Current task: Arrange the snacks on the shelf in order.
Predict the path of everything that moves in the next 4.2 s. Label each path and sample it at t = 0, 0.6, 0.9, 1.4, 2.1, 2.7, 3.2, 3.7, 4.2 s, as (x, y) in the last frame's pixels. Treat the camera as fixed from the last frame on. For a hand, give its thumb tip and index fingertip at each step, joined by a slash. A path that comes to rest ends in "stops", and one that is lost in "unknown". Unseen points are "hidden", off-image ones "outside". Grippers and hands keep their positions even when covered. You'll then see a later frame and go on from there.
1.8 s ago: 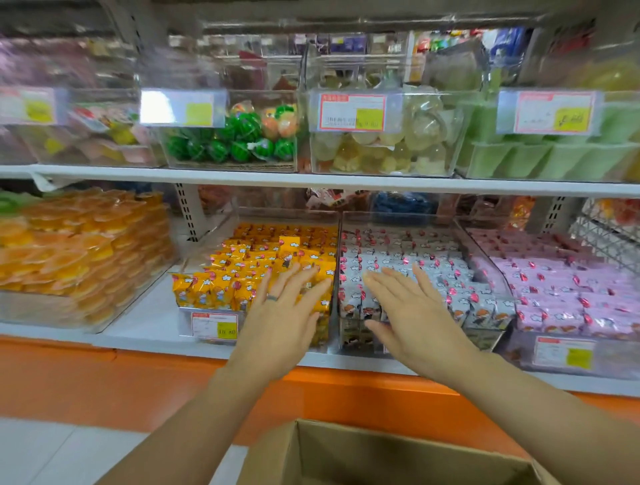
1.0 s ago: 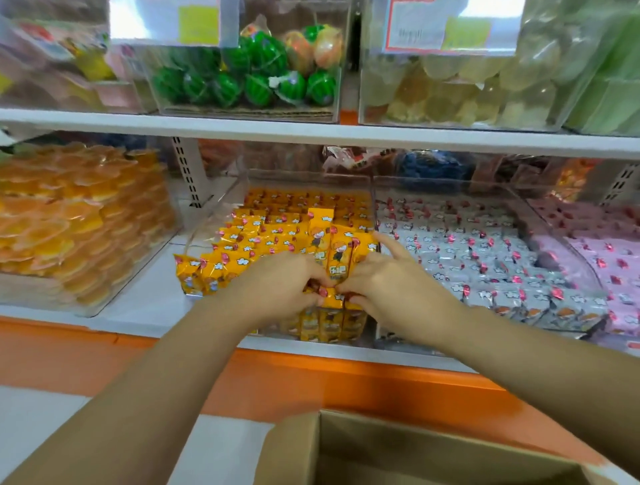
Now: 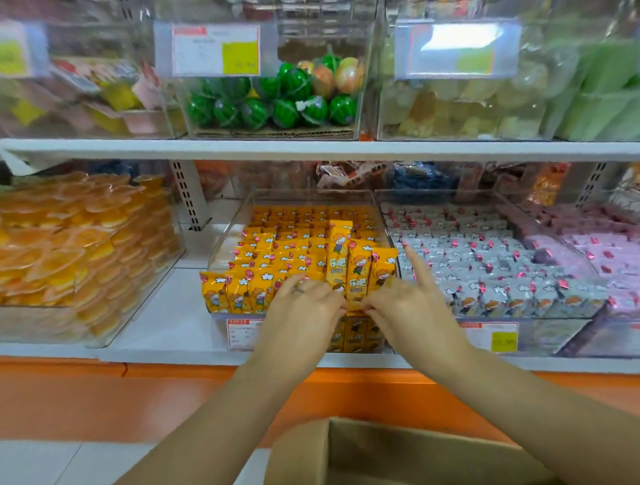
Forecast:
orange snack packet: (339, 254) (335, 272) (335, 280) (333, 283) (335, 267) stops
orange snack packet: (359, 269) (356, 266) (358, 278) (355, 283) (360, 266) (355, 268) (356, 265) (355, 276) (355, 268)
left hand: (340, 314)/(340, 314) (346, 251)/(358, 217) (338, 277)/(353, 254) (339, 277)/(349, 263) (349, 269)/(357, 261) (347, 265)/(351, 266) (358, 250)/(364, 252) (373, 268)/(370, 270) (365, 238)/(374, 239)
right hand: (380, 314)/(372, 318) (350, 256)/(340, 235) (355, 278)/(340, 254) (367, 312)/(353, 289) (378, 289)/(363, 267) (366, 286)/(359, 285) (363, 295)/(352, 266) (369, 316)/(352, 300) (373, 311)/(361, 300)

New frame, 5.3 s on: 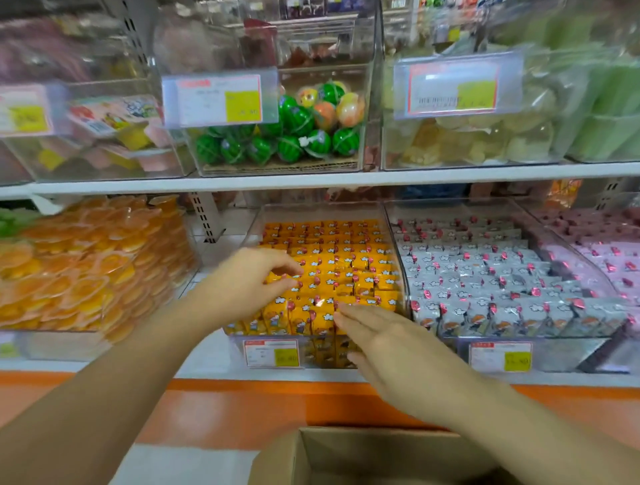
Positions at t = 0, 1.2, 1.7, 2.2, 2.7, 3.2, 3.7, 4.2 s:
left hand: (300, 279)/(308, 268) (271, 324)/(282, 287) (243, 322)/(256, 292) (241, 326)/(251, 300) (234, 340)/(242, 307) (247, 355)/(253, 327) (306, 343)/(305, 293) (301, 340)/(309, 302)
right hand: (346, 358)/(329, 315) (301, 360)/(297, 314) (250, 324)/(249, 291) (254, 328)/(259, 297) (280, 359)/(269, 310) (281, 381)/(267, 328) (303, 360)/(308, 299) (315, 381)/(305, 314)

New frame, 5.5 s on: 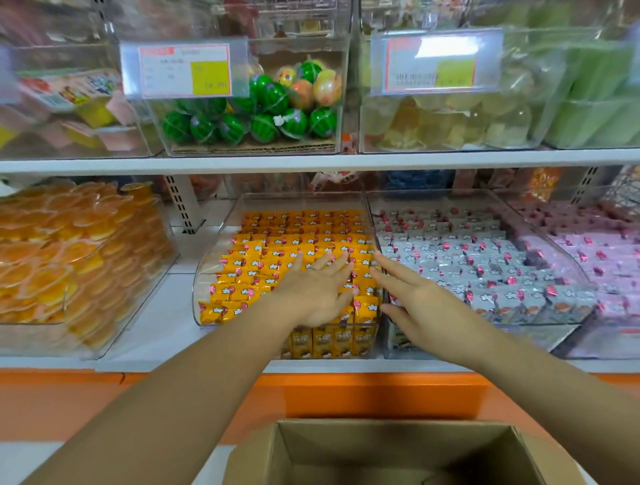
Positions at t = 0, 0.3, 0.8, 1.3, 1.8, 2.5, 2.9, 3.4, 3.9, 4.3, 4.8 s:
left hand: (356, 287)/(352, 258) (355, 289)/(350, 266) (369, 292)/(371, 272) (282, 270)/(258, 243) (271, 272)/(259, 254) (275, 254)/(281, 246) (281, 245)/(284, 226) unknown
right hand: (377, 305)/(363, 264) (376, 304)/(360, 263) (378, 306)/(360, 266) (293, 302)/(292, 265) (285, 268)/(281, 254) (293, 257)/(293, 245) (303, 236)/(313, 218) (297, 246)/(307, 232) (300, 237)/(305, 242) (295, 311)/(292, 273) (311, 311)/(296, 275)

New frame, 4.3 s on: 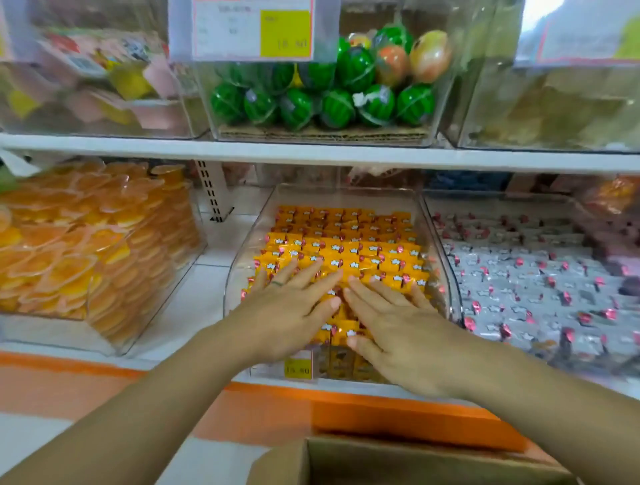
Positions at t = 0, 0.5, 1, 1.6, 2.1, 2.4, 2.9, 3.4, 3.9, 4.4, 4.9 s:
left hand: (333, 299)/(341, 263) (334, 290)/(337, 263) (535, 357)/(523, 304) (527, 397)/(480, 341) (529, 347)/(516, 306) (483, 302)/(476, 294) (460, 315)/(475, 312) (555, 388)/(524, 312) (572, 322)/(548, 312) (625, 307)/(620, 313) outside/(639, 314)
right hand: (346, 332)/(341, 282) (368, 335)/(348, 287) (560, 381)/(533, 326) (560, 414)/(529, 357) (551, 363)/(516, 323) (513, 306)/(499, 298) (515, 336)/(509, 333) (559, 362)/(528, 306) outside/(617, 299) outside outside/(633, 348)

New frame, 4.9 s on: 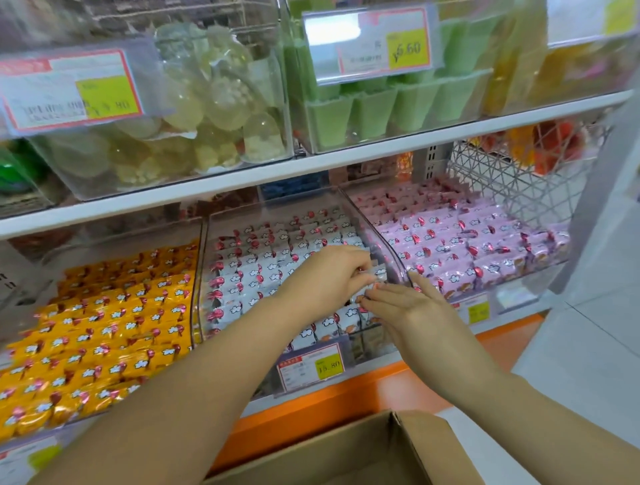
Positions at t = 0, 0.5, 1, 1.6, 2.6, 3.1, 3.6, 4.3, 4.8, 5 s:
left hand: (375, 273)/(362, 278) (368, 313)/(376, 272) (359, 311)/(376, 275) (359, 311)/(382, 283) (324, 379)/(309, 321) (298, 390)/(289, 318) (313, 369)/(295, 302) (311, 318)/(292, 279) (292, 277)/(286, 259) (295, 275)/(288, 256)
right hand: (391, 327)/(367, 306) (395, 337)/(379, 303) (387, 361)/(376, 314) (395, 354)/(388, 343) (326, 368)/(325, 284) (328, 394)/(331, 336) (313, 378)/(308, 301) (302, 307)/(312, 276) (297, 277)/(298, 261) (290, 275)/(297, 257)

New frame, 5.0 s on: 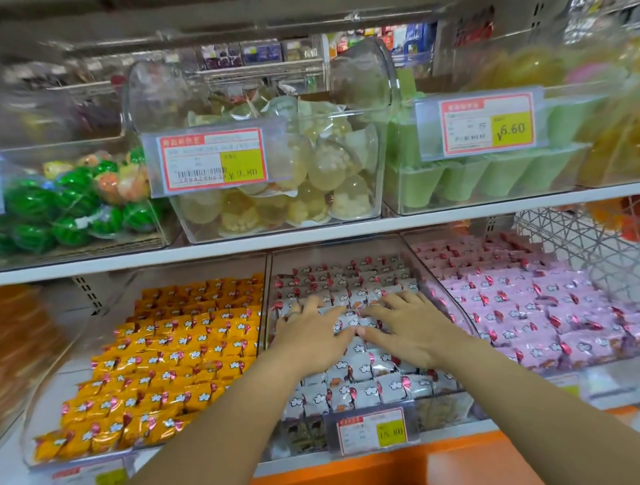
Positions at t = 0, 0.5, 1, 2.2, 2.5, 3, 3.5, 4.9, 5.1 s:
left hand: (356, 323)/(347, 302) (352, 308)/(343, 289) (350, 299)/(339, 281) (515, 317)/(505, 284) (583, 383)/(528, 347) (588, 369)/(560, 321) (509, 316)/(491, 306) (511, 369)/(497, 348) (516, 351)/(501, 329)
right hand: (353, 325)/(356, 304) (352, 310)/(356, 288) (353, 297)/(354, 280) (569, 319)/(538, 288) (593, 358)/(565, 327) (587, 356)/(555, 314) (526, 353)/(504, 313) (553, 381)/(515, 348) (544, 385)/(510, 352)

